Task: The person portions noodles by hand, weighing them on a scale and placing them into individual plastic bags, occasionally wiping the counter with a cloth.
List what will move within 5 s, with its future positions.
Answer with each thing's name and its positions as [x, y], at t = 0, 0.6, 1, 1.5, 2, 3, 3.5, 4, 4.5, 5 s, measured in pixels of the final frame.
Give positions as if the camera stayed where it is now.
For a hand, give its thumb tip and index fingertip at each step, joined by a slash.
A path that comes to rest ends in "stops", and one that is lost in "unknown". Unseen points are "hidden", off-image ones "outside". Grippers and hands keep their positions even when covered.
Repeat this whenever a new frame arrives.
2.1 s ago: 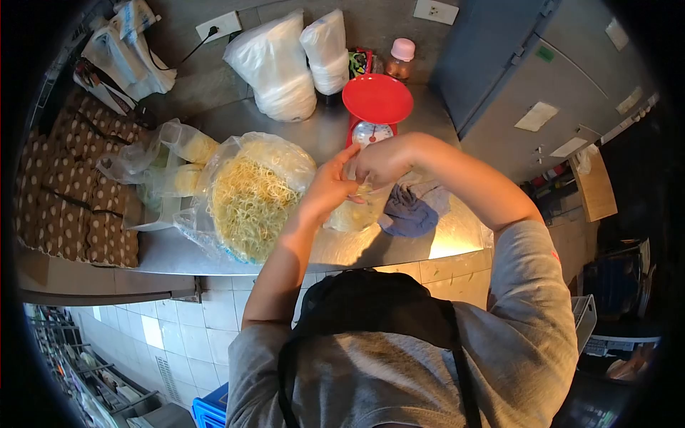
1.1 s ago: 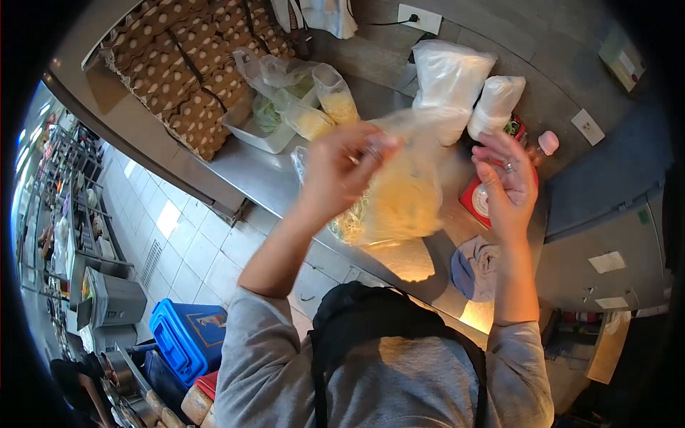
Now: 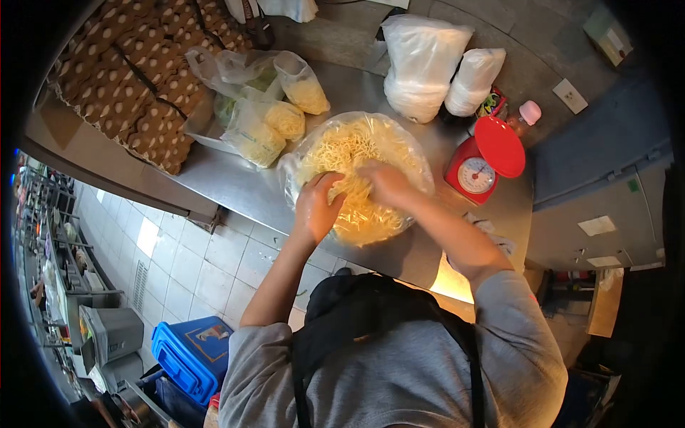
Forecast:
handful of yellow noodles: hidden [345, 174] [381, 122] [358, 149] [390, 70] outside [477, 79] [488, 119] [493, 141] [499, 142]
left hand: [341, 195]/[339, 174] [343, 188]/[329, 150] [357, 177]/[339, 146] [364, 173]/[352, 134] [352, 175]/[342, 155] [407, 163]/[405, 149] unknown
right hand: [372, 196]/[360, 176] [365, 186]/[356, 157] [384, 104]/[381, 74] [368, 150]/[356, 132] [412, 2]/outside outside unknown

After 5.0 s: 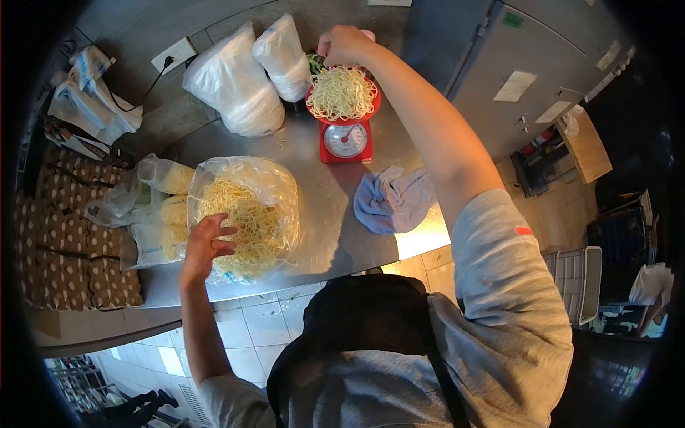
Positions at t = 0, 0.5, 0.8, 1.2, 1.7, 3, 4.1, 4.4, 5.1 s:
small clear plastic bag: hidden hidden hidden hidden hidden [371, 171] [340, 215] [329, 215] [343, 208]
left hand: [219, 222]/[226, 217] [281, 258]/[282, 249] [223, 231]/[216, 223] [193, 199]/[185, 192] [236, 180]/[233, 168] [380, 237]/[387, 234] [324, 232]/[320, 227] [330, 234]/[322, 233] [316, 212]/[302, 202]
right hand: [328, 68]/[321, 55] [272, 147]/[270, 146] [288, 156]/[286, 154] [223, 168]/[220, 166] [387, 207]/[387, 198] [386, 177]/[383, 147] [364, 225]/[366, 216] [363, 214]/[369, 210] [366, 228]/[369, 211]

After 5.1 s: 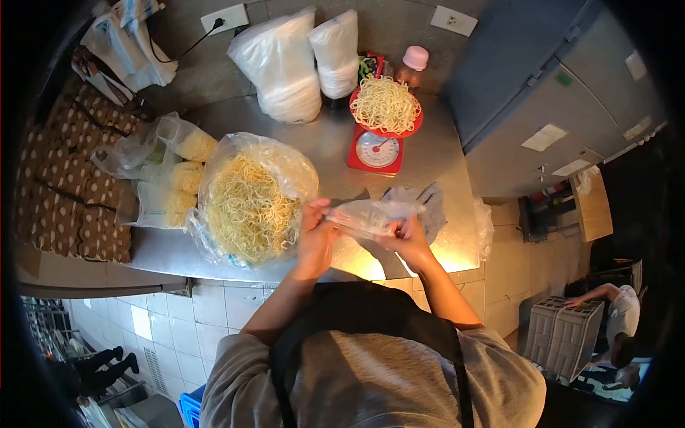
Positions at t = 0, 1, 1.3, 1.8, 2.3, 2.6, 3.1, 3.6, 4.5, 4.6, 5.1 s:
small clear plastic bag: [366, 218] [376, 181] [391, 161] [372, 188] [381, 200] [360, 204] [357, 190] [353, 195] [329, 180] [310, 167] [206, 114]
handful of yellow noodles: [385, 105] [375, 115] [376, 117] [383, 152] [378, 203] [357, 207] [355, 193] [351, 204] [331, 195] [314, 178] [212, 122]
left hand: [340, 216]/[329, 203] [362, 197]/[368, 169] [382, 179]/[381, 151] [384, 159]/[384, 147] [378, 195]/[384, 157] [352, 186]/[361, 162] [339, 181]/[352, 153] [337, 185]/[347, 153] [335, 146]/[331, 138] [319, 112]/[316, 106] [204, 99]/[202, 98]
right hand: [382, 241]/[388, 226] [375, 128]/[367, 96] [380, 121]/[371, 101] [386, 163]/[385, 143] [380, 199]/[375, 193] [368, 203]/[363, 194] [387, 176]/[371, 162] [363, 152]/[362, 144] [383, 134]/[370, 123] [383, 132]/[374, 120] [331, 179]/[328, 168]

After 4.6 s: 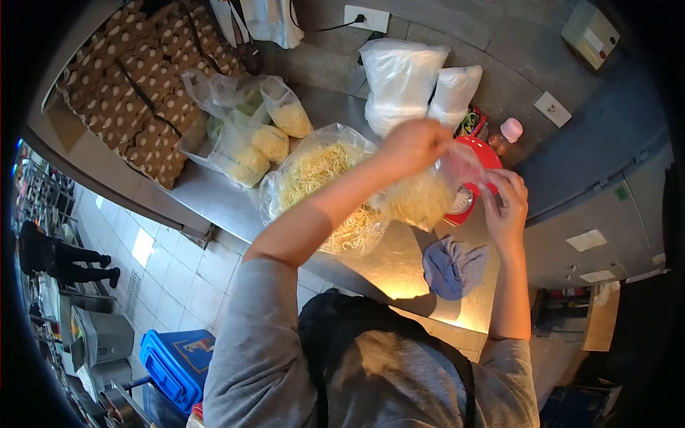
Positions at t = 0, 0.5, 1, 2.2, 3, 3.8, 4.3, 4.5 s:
small clear plastic bag: [422, 190] [330, 97] [319, 108] stops
handful of yellow noodles: [417, 200] [330, 106] [319, 119] stops
handful of yellow noodles: hidden hidden hidden [337, 132] [352, 131] [359, 173] [426, 22] [445, 64]
large clear bag of noodles: [321, 184] [321, 184] [321, 184] [321, 184] [321, 184] [330, 198] [336, 195] [336, 195]
left hand: [445, 149]/[443, 142] [331, 81]/[329, 79] [312, 171]/[313, 160] [329, 187]/[317, 166] [338, 178]/[330, 157] [326, 193]/[319, 148] [337, 179]/[344, 170] unknown
right hand: [486, 189]/[486, 176] [427, 207]/[429, 197] [341, 211]/[325, 192] [329, 102]/[343, 75] [365, 94]/[356, 75] [365, 176]/[364, 150] outside unknown

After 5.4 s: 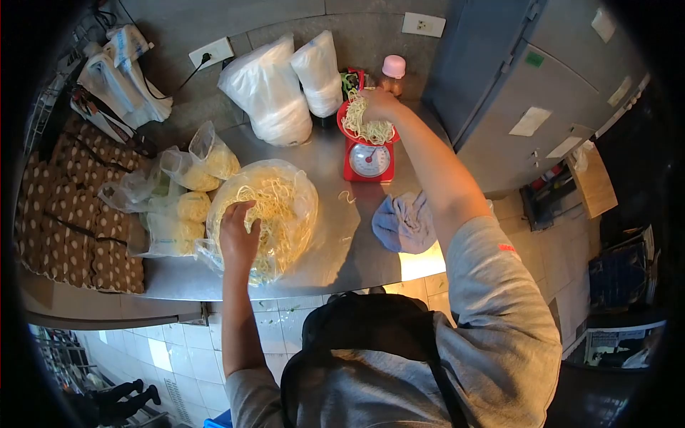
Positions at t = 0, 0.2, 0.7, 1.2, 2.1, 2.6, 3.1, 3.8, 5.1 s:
small bunch of noodle strands: hidden hidden hidden hidden [223, 204] hidden hidden [379, 102] hidden
left hand: [260, 223]/[254, 206] [312, 239]/[313, 230] [350, 249]/[357, 239] [350, 200]/[353, 194] [247, 205]/[229, 196] unknown
right hand: [367, 125]/[361, 96] [373, 119]/[357, 93] [375, 76]/[372, 65] [396, 195]/[395, 190] [222, 193]/[217, 187] unknown

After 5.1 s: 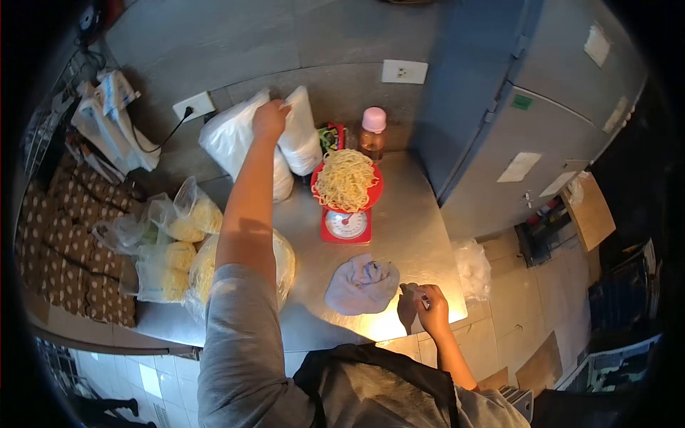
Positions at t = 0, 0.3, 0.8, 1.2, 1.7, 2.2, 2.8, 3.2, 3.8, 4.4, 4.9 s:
small clear plastic bag: hidden [286, 83] [278, 77] [333, 39] [349, 283] [344, 315] [322, 304] [337, 289] [327, 277] [351, 251] [339, 288]
handful of yellow noodles: [346, 180] [346, 180] [346, 180] [346, 180] [346, 180] [346, 180] [346, 180] [346, 180] [337, 182] [334, 193] [343, 239]
left hand: [287, 105]/[280, 98] [276, 56]/[272, 57] [269, 83]/[243, 67] [304, 76]/[315, 64] [332, 318]/[334, 304] [313, 313]/[314, 311] [298, 297]/[284, 283] [316, 314]/[321, 311] [312, 290]/[315, 266] [347, 260]/[339, 233] [344, 252]/[345, 236]
right hand: [416, 300]/[418, 289] [424, 303]/[425, 296] [381, 276]/[380, 271] [404, 293]/[403, 287] [360, 285]/[363, 264] [352, 315]/[354, 293] [344, 319]/[351, 308] [371, 294]/[373, 286] [345, 203]/[331, 152] [338, 195]/[329, 176] [338, 251]/[338, 228]

